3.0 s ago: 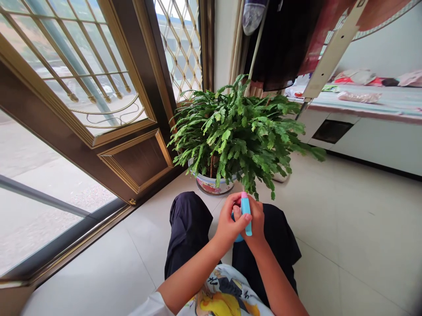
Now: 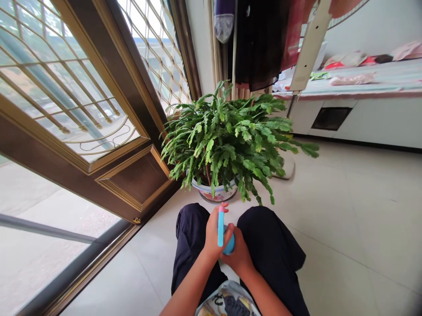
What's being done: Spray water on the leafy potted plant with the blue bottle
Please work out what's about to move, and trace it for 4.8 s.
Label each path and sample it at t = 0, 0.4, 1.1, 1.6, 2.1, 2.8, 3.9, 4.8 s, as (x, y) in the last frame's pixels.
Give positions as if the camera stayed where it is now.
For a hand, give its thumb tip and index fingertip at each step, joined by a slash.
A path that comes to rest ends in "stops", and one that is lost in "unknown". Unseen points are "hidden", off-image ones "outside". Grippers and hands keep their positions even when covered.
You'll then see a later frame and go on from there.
blue spray bottle with pink nozzle: (226, 236) (191, 222) (167, 180) (156, 160) (162, 146) (203, 156) (235, 174) (249, 231)
left hand: (231, 224)/(228, 208) (184, 196)/(188, 197) unknown
right hand: (222, 248)/(226, 227) (221, 246)/(218, 232) (222, 243)/(217, 236) (222, 241)/(216, 236) (223, 242)/(215, 237) (223, 243)/(215, 239) (224, 240)/(220, 236) (259, 229)/(236, 233)

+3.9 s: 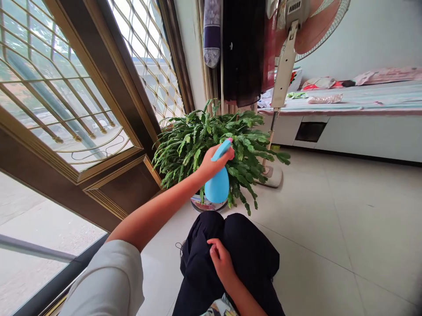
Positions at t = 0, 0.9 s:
blue spray bottle with pink nozzle: (217, 179) (233, 235)
left hand: (233, 150)/(232, 157) (241, 204)/(241, 207)
right hand: (211, 247)/(207, 243) (244, 234)/(223, 239)

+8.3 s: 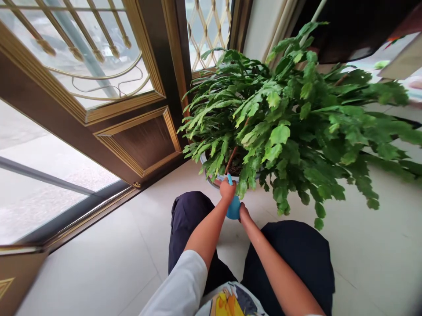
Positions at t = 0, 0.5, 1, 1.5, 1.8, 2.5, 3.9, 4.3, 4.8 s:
blue spray bottle with pink nozzle: (233, 203) (231, 203) (230, 202) (233, 203) (231, 209) (237, 208) (241, 223) (248, 233) (250, 226)
left hand: (233, 182)/(232, 182) (231, 182)/(231, 182) (231, 181)/(232, 182) (244, 186)/(243, 180) (234, 195)/(233, 188) (221, 204)/(234, 210) (207, 181)/(221, 177) (213, 178)/(224, 173) (217, 181)/(224, 176)

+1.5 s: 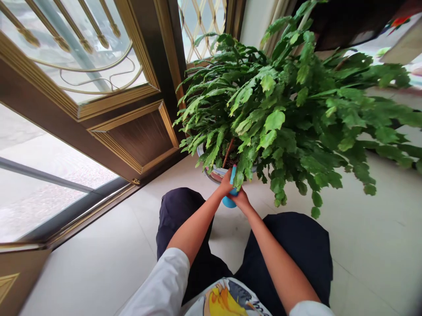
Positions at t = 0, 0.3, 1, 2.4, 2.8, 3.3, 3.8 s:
blue spray bottle with pink nozzle: (231, 195) (229, 201) (235, 200) (239, 214) (246, 224) (248, 217) (245, 217)
left hand: (242, 178)/(240, 172) (232, 187)/(231, 181) (220, 197)/(232, 202) (204, 174)/(219, 170) (210, 171)/(222, 166) (214, 174)/(222, 169) (211, 174)/(219, 169)
right hand: (225, 191)/(230, 183) (229, 191)/(232, 185) (242, 186)/(247, 175) (233, 197)/(233, 197) (236, 206)/(236, 207) (244, 198)/(243, 198) (241, 198)/(241, 199)

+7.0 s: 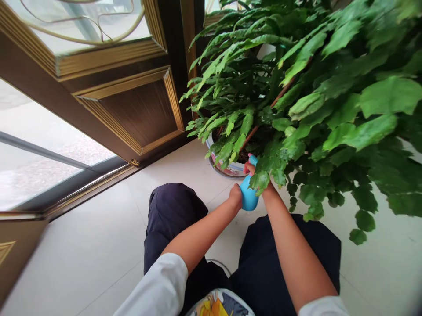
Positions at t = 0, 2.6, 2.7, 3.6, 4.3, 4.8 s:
blue spray bottle with pink nozzle: (249, 190) (258, 218) (260, 220) (252, 217) (239, 231) (234, 227)
right hand: (246, 163)/(245, 164) (263, 191)/(260, 185) (263, 193)/(259, 188) (249, 194)/(248, 197) (226, 225)/(225, 216) (224, 213)/(223, 211)

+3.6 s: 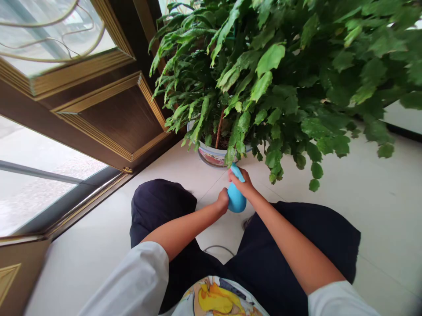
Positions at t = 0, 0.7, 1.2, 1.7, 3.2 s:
blue spray bottle with pink nozzle: (237, 194) (221, 205) (215, 201) (213, 197) (208, 187)
left hand: (225, 189)/(232, 192) (213, 199)/(221, 196) (209, 189)/(216, 194) unknown
right hand: (227, 173)/(228, 177) (204, 199)/(203, 192) (201, 189)/(201, 188) (208, 180)/(208, 184) (200, 155)/(203, 161)

